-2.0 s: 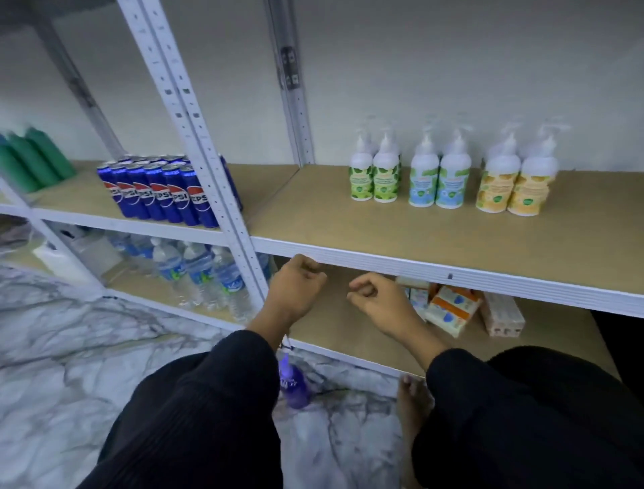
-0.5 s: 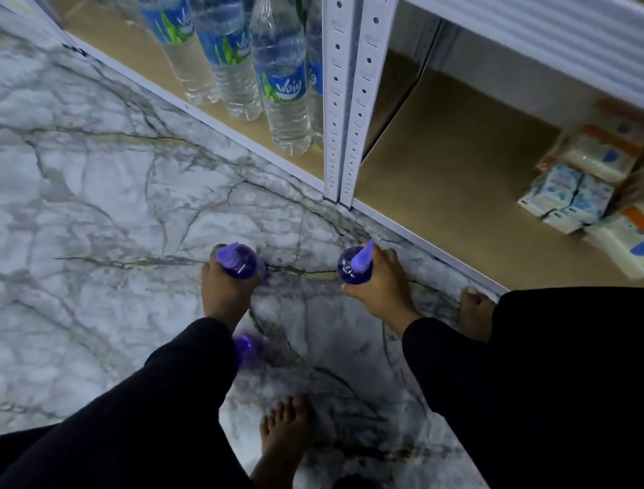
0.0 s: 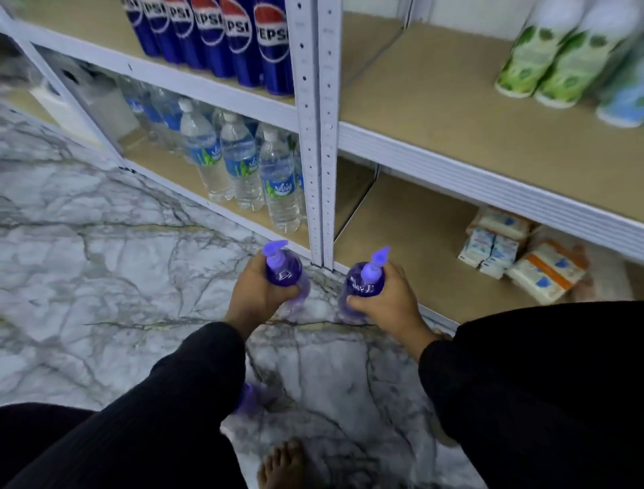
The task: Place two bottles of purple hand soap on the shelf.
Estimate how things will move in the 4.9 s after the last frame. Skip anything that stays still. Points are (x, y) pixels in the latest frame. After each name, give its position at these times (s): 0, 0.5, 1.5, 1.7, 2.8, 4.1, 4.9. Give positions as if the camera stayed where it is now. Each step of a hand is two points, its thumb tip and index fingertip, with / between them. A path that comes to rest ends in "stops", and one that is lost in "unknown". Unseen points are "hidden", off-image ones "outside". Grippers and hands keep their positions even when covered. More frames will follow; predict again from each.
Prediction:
purple hand soap bottle: (287, 275) (368, 139) (423, 124) (419, 113) (396, 88) (398, 90) (417, 73)
purple hand soap bottle: (361, 287) (519, 142) (562, 71) (567, 67) (497, 32) (490, 1) (485, 15)
left hand: (298, 293)/(289, 261) (412, 131)/(381, 67) (489, 54)/(451, 41) (496, 44)/(465, 36) (449, 18)/(415, 5) (440, 7)/(410, 3) (472, 27)/outside
right hand: (350, 302)/(365, 271) (481, 127)/(533, 88) (540, 46)/(571, 32) (537, 46)/(575, 26) (459, 64)/(530, 2) (455, 42)/(498, 24) (464, 104)/(466, 105)

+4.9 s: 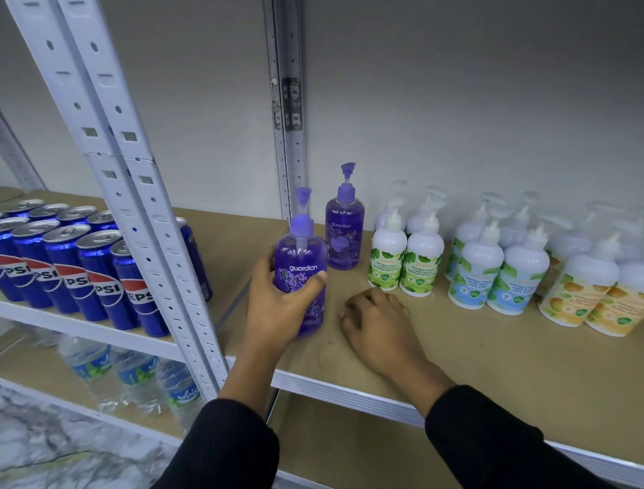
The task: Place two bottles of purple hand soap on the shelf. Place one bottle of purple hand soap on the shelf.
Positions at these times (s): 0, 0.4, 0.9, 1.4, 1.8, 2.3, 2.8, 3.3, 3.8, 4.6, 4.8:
purple hand soap bottle: (301, 277) (296, 280) (297, 250) (304, 229) (304, 225) (307, 216) stops
left hand: (324, 276)/(288, 249) (319, 300)/(278, 261) (313, 278)/(282, 255) (318, 250)/(294, 230) (318, 245)/(297, 226) (293, 305)/(288, 294) outside outside outside outside outside/(116, 453)
right hand: (343, 313)/(347, 307) (344, 313)/(349, 306) (344, 312)/(348, 307) (343, 309)/(348, 305) (344, 309)/(349, 303) (328, 325)/(331, 320) outside outside outside outside (266, 418)/(271, 414)

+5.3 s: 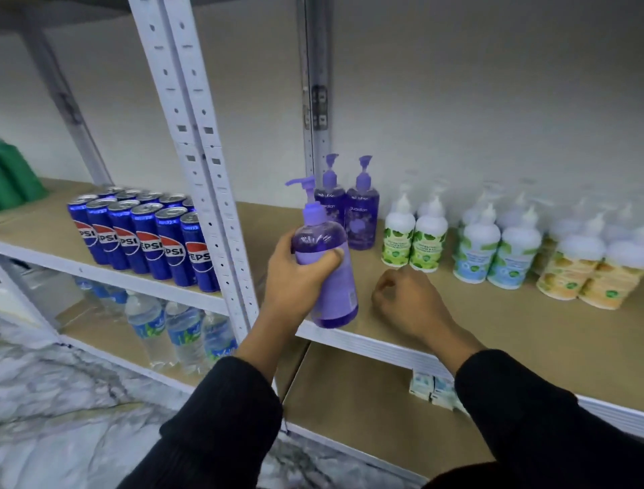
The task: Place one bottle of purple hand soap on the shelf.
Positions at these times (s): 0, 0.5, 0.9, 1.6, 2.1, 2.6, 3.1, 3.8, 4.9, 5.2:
purple hand soap bottle: (326, 270) (328, 267) (333, 267) (336, 260) (334, 262) (315, 258) (315, 252) (320, 224) stops
left hand: (336, 256)/(318, 234) (336, 235)/(318, 235) (349, 251)/(335, 243) (355, 253)/(338, 239) (356, 270)/(327, 244) (346, 266)/(298, 240) (335, 286)/(300, 258) (339, 252)/(307, 236) (353, 288)/(343, 281) (446, 324)/(437, 315)
right hand: (378, 293)/(379, 293) (369, 288)/(370, 284) (370, 289)/(372, 285) (371, 288)/(372, 285) (369, 288)/(372, 283) (368, 288)/(372, 285) (367, 288)/(372, 286) (367, 287)/(372, 285) (390, 299)/(390, 299) (487, 340)/(486, 342)

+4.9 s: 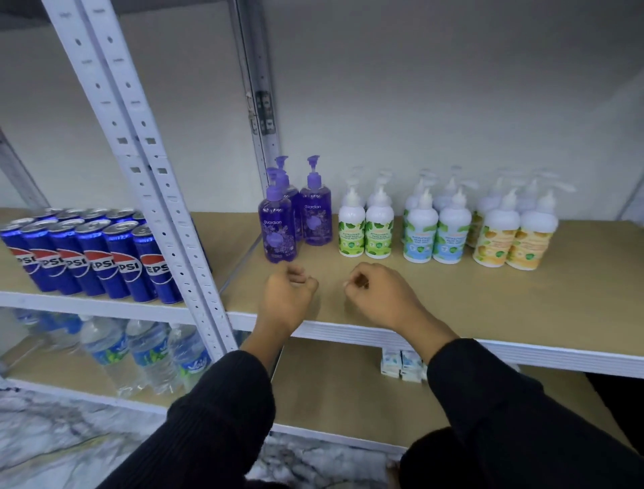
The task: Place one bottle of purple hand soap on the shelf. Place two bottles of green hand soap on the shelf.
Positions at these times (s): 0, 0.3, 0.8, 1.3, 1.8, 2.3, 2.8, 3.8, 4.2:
left hand: (313, 279)/(303, 274) (393, 298)/(386, 291) (634, 372)/(620, 363) outside outside outside outside outside outside
right hand: (347, 284)/(347, 285) (428, 306)/(427, 308) outside outside outside outside outside outside outside

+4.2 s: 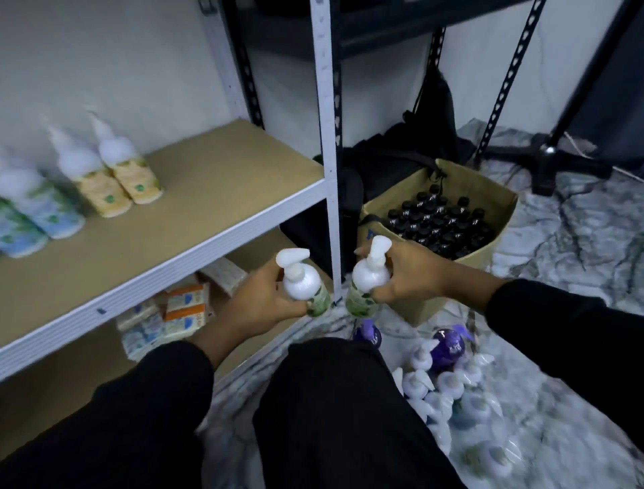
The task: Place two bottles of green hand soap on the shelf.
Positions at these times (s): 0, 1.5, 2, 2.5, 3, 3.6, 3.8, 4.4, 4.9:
green-label hand soap bottle: (306, 286) outside outside outside outside outside outside outside outside
green-label hand soap bottle: (367, 281) outside outside outside outside outside outside outside outside
left hand: (306, 306)/(307, 258) outside outside outside outside outside outside outside outside
right hand: (371, 299)/(360, 263) outside outside outside outside outside outside outside outside

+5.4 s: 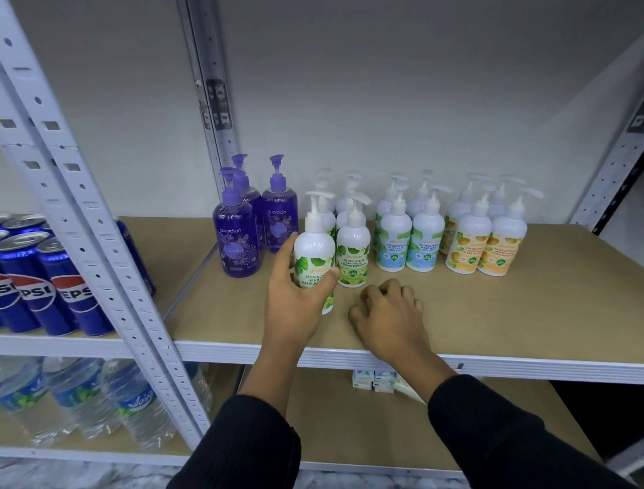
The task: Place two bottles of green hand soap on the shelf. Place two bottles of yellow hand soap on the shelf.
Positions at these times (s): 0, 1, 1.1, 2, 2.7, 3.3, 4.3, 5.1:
green-label hand soap bottle: (315, 265) (318, 254) (319, 254) (322, 252) (322, 252) hidden hidden hidden
left hand: (334, 272)/(305, 237) (332, 280)/(308, 257) (333, 278)/(310, 256) (334, 283)/(300, 259) outside/(643, 366) outside outside outside
right hand: (356, 304)/(366, 301) (356, 301)/(367, 298) (356, 301)/(367, 298) (360, 304)/(364, 300) outside outside outside outside

